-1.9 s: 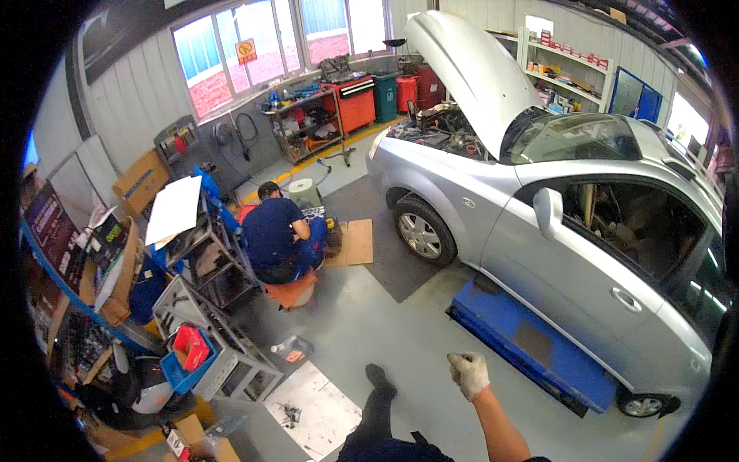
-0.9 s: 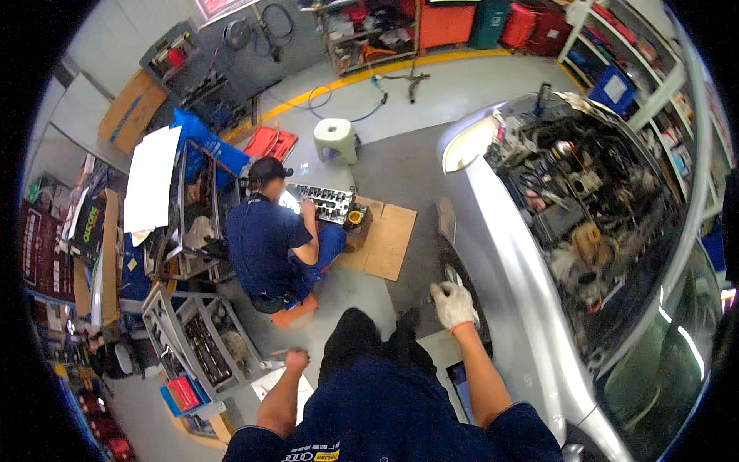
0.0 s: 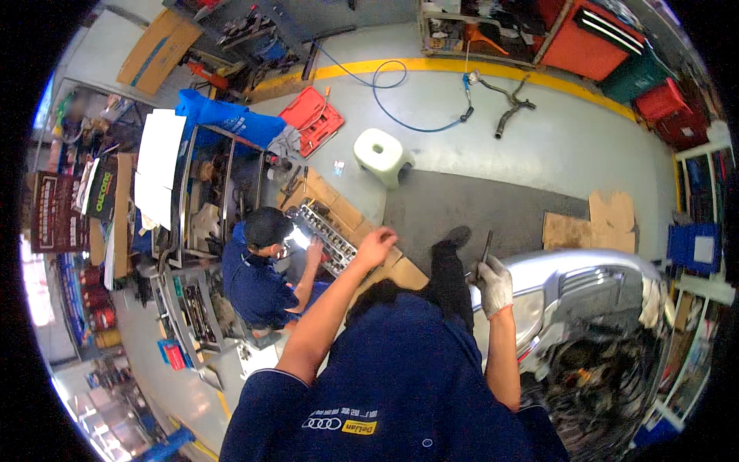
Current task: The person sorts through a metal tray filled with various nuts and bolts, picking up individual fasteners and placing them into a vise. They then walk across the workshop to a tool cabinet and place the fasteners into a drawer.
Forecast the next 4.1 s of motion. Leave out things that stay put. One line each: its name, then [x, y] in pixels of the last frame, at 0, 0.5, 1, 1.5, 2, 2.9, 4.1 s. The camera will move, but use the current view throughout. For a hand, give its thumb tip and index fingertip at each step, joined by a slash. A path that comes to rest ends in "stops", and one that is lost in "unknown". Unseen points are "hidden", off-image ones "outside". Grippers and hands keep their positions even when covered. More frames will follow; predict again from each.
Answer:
dark metal socket bits and extension bar: [484, 254] [558, 134] [621, 104] [618, 48] outside hidden outside
left hand: [389, 240]/[389, 239] [400, 244]/[396, 243] [534, 61]/[532, 65] [560, 45]/[559, 45] outside outside outside
right hand: [482, 267]/[477, 263] [557, 136]/[551, 138] [622, 101]/[614, 105] [621, 47]/[614, 48] outside outside outside

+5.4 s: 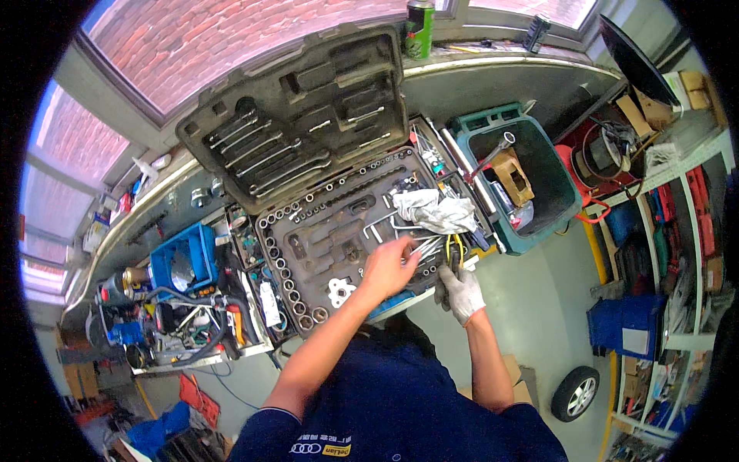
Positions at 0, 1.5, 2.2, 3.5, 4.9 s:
dark metal socket bits and extension bar: [448, 277] hidden hidden hidden [399, 308]
left hand: [413, 255]/[408, 242] [203, 287]/[199, 283] [218, 277]/[216, 277] [213, 262]/[215, 247] [395, 376]/[398, 363]
right hand: [440, 267]/[439, 279] [208, 251]/[208, 244] [216, 251]/[218, 248] [283, 307]/[283, 302] [415, 306]/[408, 294]

